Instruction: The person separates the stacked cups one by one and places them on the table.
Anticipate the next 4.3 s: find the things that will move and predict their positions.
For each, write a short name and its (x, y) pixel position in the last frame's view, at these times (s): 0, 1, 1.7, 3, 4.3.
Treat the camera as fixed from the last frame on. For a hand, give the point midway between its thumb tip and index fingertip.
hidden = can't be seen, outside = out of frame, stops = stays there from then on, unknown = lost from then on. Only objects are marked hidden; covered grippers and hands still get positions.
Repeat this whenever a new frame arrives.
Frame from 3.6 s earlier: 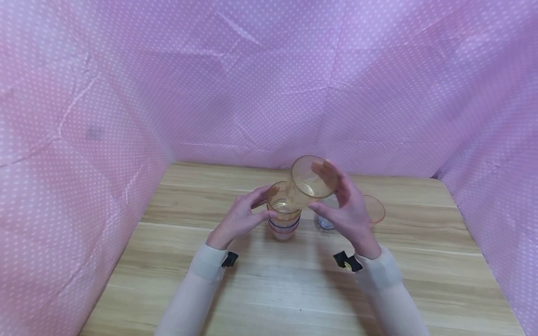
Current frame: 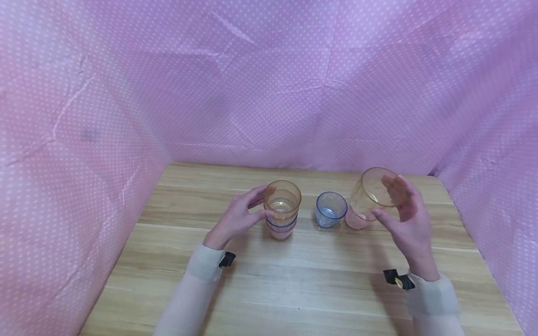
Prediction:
amber transparent cup: (376, 194) (392, 197) (403, 199) (406, 206) (399, 212)
right hand: (385, 196) (402, 200) (413, 202) (417, 205) (405, 213)

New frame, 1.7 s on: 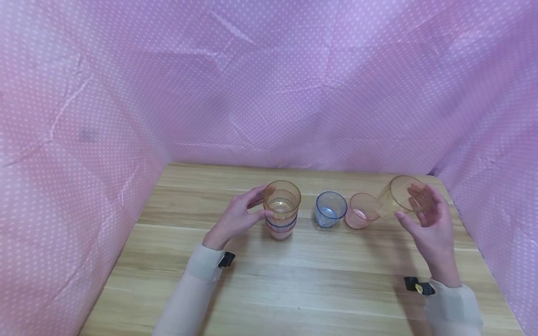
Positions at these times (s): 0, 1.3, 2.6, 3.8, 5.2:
amber transparent cup: (403, 199) (406, 206) (398, 212) stops
right hand: (413, 202) (416, 205) (404, 212) (416, 212) (336, 213)

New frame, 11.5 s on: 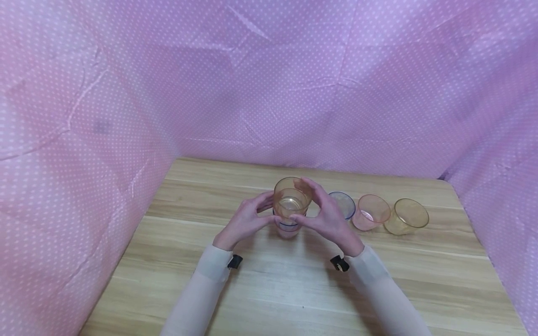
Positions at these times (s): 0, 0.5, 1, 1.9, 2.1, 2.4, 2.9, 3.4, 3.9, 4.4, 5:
amber transparent cup: (292, 199) (296, 196) (303, 193) (319, 196) (324, 197) (329, 201) (339, 207) (351, 214) (361, 219) (370, 223) (380, 228)
right hand: (294, 199) (299, 197) (307, 195) (321, 199) (327, 201) (333, 206) (343, 212) (355, 218) (365, 223) (376, 228) (386, 233)

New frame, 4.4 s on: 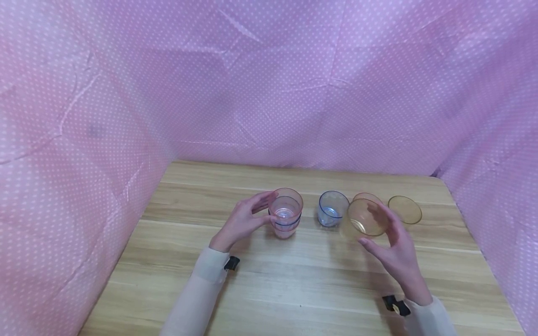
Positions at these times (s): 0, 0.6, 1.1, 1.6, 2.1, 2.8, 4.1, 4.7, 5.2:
amber transparent cup: (364, 220) (374, 225) (384, 231) (392, 234) (400, 238) (408, 241) (414, 243) stops
right hand: (369, 225) (380, 230) (391, 236) (400, 239) (406, 242) (414, 243) (429, 244) (426, 229) (387, 217)

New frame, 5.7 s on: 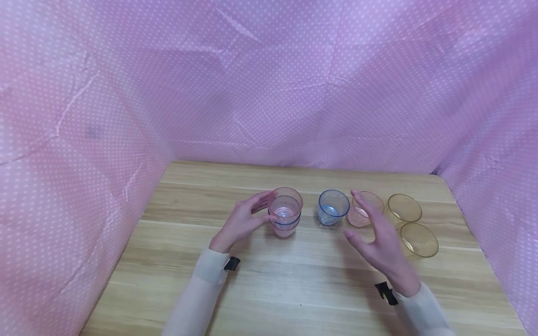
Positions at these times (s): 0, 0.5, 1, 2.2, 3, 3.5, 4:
right hand: (351, 215) (325, 212) (307, 210) (289, 206) stops

